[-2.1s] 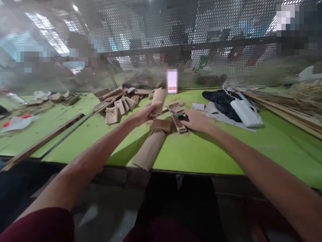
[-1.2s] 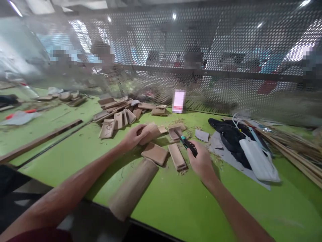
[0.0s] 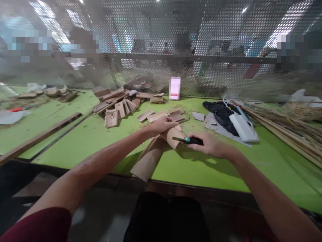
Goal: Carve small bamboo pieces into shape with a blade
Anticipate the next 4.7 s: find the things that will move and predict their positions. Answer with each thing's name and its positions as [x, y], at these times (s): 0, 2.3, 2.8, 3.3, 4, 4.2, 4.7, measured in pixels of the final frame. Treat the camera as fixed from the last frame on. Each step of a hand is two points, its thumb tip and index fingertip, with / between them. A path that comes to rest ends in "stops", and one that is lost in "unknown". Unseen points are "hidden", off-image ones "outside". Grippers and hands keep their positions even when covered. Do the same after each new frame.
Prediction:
curved bamboo piece: [172, 133] [181, 141] stops
black and teal utility knife: [191, 141] [201, 157] [199, 157] [195, 158] [195, 157] [195, 156] [197, 157]
left hand: [180, 124]/[172, 129] [183, 129]/[178, 135] stops
right hand: [187, 145]/[186, 145] [196, 157]/[202, 159] [194, 157]/[199, 158] [191, 160]/[194, 157] [191, 158]/[194, 155] [191, 158]/[194, 155] [194, 160]/[199, 158]

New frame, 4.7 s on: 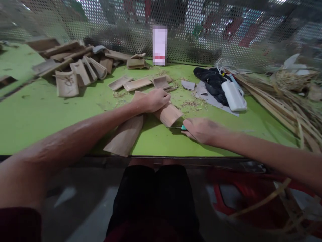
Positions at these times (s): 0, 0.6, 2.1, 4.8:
black and teal utility knife: [186, 128] [180, 131] [183, 130] [183, 128]
right hand: [183, 131]/[188, 129] [179, 132]/[181, 130] [179, 132]/[185, 129] [176, 131]/[180, 124]

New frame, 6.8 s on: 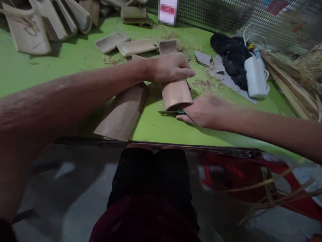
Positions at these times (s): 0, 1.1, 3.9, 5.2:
curved bamboo piece: [176, 91] [177, 91] [184, 48] [183, 54]
black and teal utility knife: [183, 112] [190, 114] [205, 102] [205, 102]
left hand: [196, 74]/[176, 78] [197, 75]/[179, 84] unknown
right hand: [178, 116]/[185, 111] [182, 116]/[193, 113] [194, 50]/[194, 61] unknown

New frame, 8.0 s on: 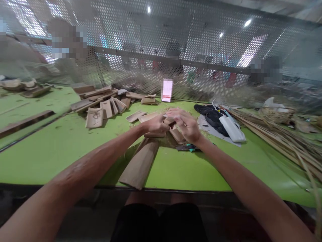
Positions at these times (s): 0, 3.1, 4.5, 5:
right hand: [175, 120]/[163, 118] [175, 118]/[165, 113] [170, 123]/[163, 108] [170, 122]/[163, 112]

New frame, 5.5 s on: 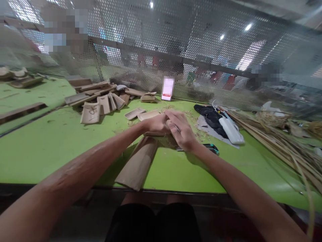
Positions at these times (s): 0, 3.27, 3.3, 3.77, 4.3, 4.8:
curved bamboo piece: [169, 124] [169, 123] [170, 122] [173, 119] [172, 120] [169, 116]
left hand: [172, 130]/[180, 125] [171, 129]/[173, 127] [171, 128]/[173, 126] [172, 129]/[176, 125] [172, 129]/[176, 126] [171, 127]/[171, 125]
right hand: [171, 123]/[164, 110] [175, 119]/[164, 113] [174, 120]/[164, 113] [177, 117]/[166, 110] [175, 119]/[164, 112] [185, 112]/[175, 107]

